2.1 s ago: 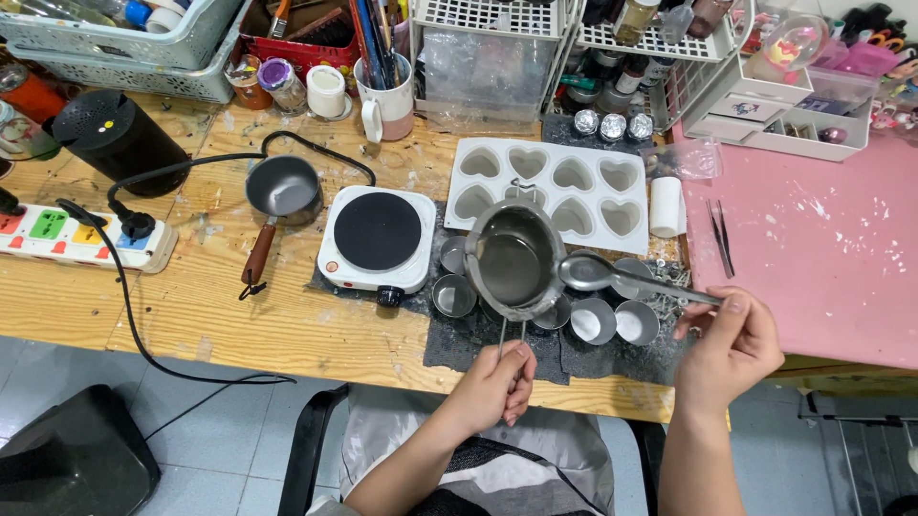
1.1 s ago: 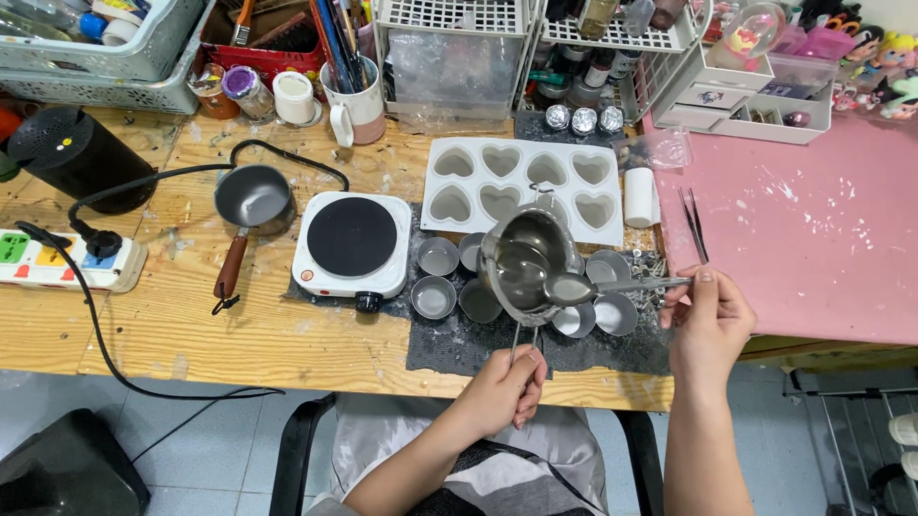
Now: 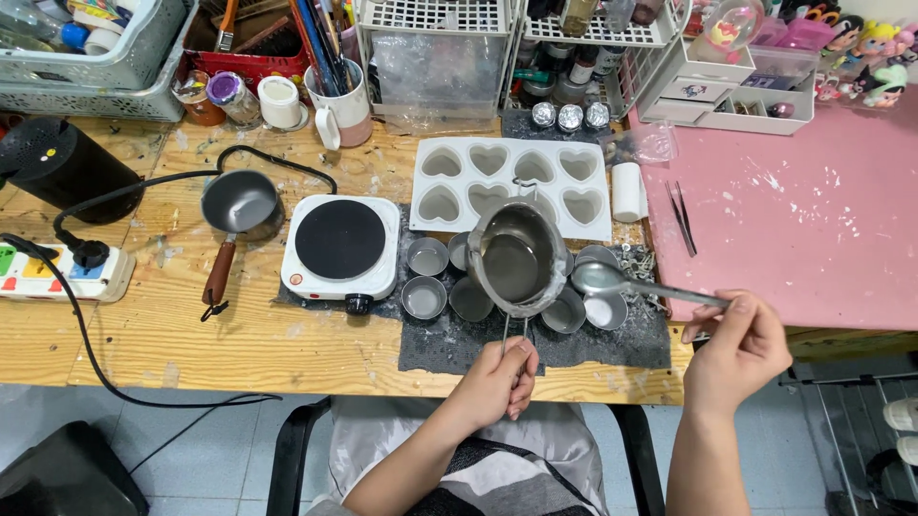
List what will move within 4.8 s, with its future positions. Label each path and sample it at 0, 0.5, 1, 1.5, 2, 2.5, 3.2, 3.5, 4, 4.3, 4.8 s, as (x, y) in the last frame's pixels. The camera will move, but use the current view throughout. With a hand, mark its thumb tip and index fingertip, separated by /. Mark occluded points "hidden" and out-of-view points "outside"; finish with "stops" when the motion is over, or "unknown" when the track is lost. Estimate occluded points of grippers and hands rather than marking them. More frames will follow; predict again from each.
steel melting pot with wire handle: (518, 257) (566, 266) (566, 266) (540, 248) (506, 243) (495, 243) (543, 256) (535, 251) (500, 239) (499, 240) (513, 245)
metal spoon: (648, 288) (614, 287) (631, 286) (687, 305) (679, 308) (689, 283) (596, 270) (616, 265) (668, 268) (664, 264) (567, 251)
left hand: (527, 346)/(528, 371) (566, 359)/(563, 386) (568, 357)/(566, 384) (548, 341)/(548, 367) (521, 331)/(522, 360) (512, 331)/(515, 360) (552, 347)/(551, 375) (546, 341)/(545, 369) (517, 326)/(520, 353) (515, 328)/(518, 354) (527, 335)/(527, 362)
right hand: (746, 296)/(714, 300) (685, 280)/(664, 281) (720, 276)/(696, 280) (781, 300)/(753, 302) (747, 318)/(725, 324) (795, 302)/(762, 300) (672, 257)/(652, 261) (706, 256)/(683, 258) (736, 277)/(718, 276) (730, 279)/(709, 280) (629, 253)/(612, 254)

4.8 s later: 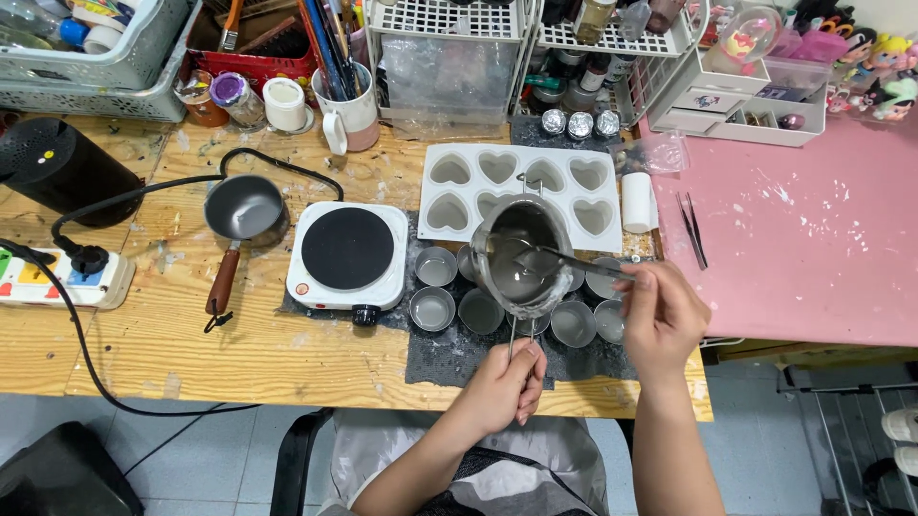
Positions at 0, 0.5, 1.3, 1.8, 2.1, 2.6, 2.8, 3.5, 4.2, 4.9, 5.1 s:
steel melting pot with wire handle: (522, 255) (519, 256) (446, 244) (423, 245) (414, 248) (427, 251) (429, 250) (391, 247) (369, 249) (427, 261) (416, 261)
metal spoon: (579, 264) (584, 268) (637, 265) (587, 256) (563, 262) (489, 252) (470, 259) (532, 241) (519, 245) (470, 269) (477, 259)
left hand: (535, 348)/(535, 375) (534, 348)/(534, 376) (475, 331)/(482, 359) (456, 334)/(463, 360) (447, 334)/(456, 361) (457, 341)/(464, 367) (458, 343)/(465, 369) (430, 334)/(441, 361) (416, 334)/(426, 360) (455, 355)/(460, 381) (446, 353)/(453, 379)
right hand: (644, 268)/(626, 268) (669, 253)/(646, 258) (716, 260)/(696, 261) (657, 251)/(640, 251) (607, 268)/(597, 267) (557, 250)/(542, 250) (529, 247)/(517, 247) (611, 216)/(591, 223) (577, 245)/(565, 245) (537, 244)/(521, 246) (548, 229)/(530, 237)

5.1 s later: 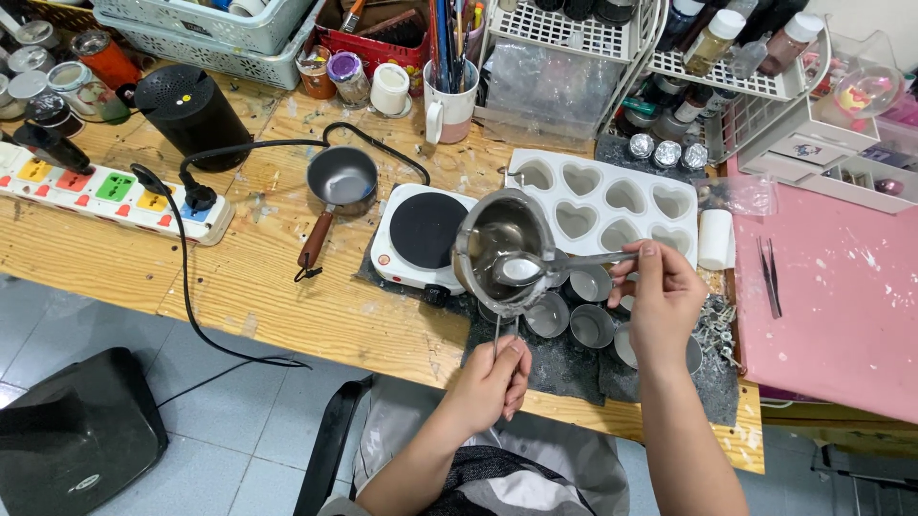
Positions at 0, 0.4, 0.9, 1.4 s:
steel melting pot with wire handle: (505, 252) (441, 234) (432, 235) (441, 240)
metal spoon: (567, 261) (582, 243) (578, 247) (565, 279)
left hand: (519, 345)/(522, 372) (475, 321)/(483, 348) (467, 320)/(475, 347) (474, 329)/(479, 355)
right hand: (649, 244)/(626, 249) (668, 226)/(645, 230) (652, 231)/(632, 235) (634, 273)/(616, 272)

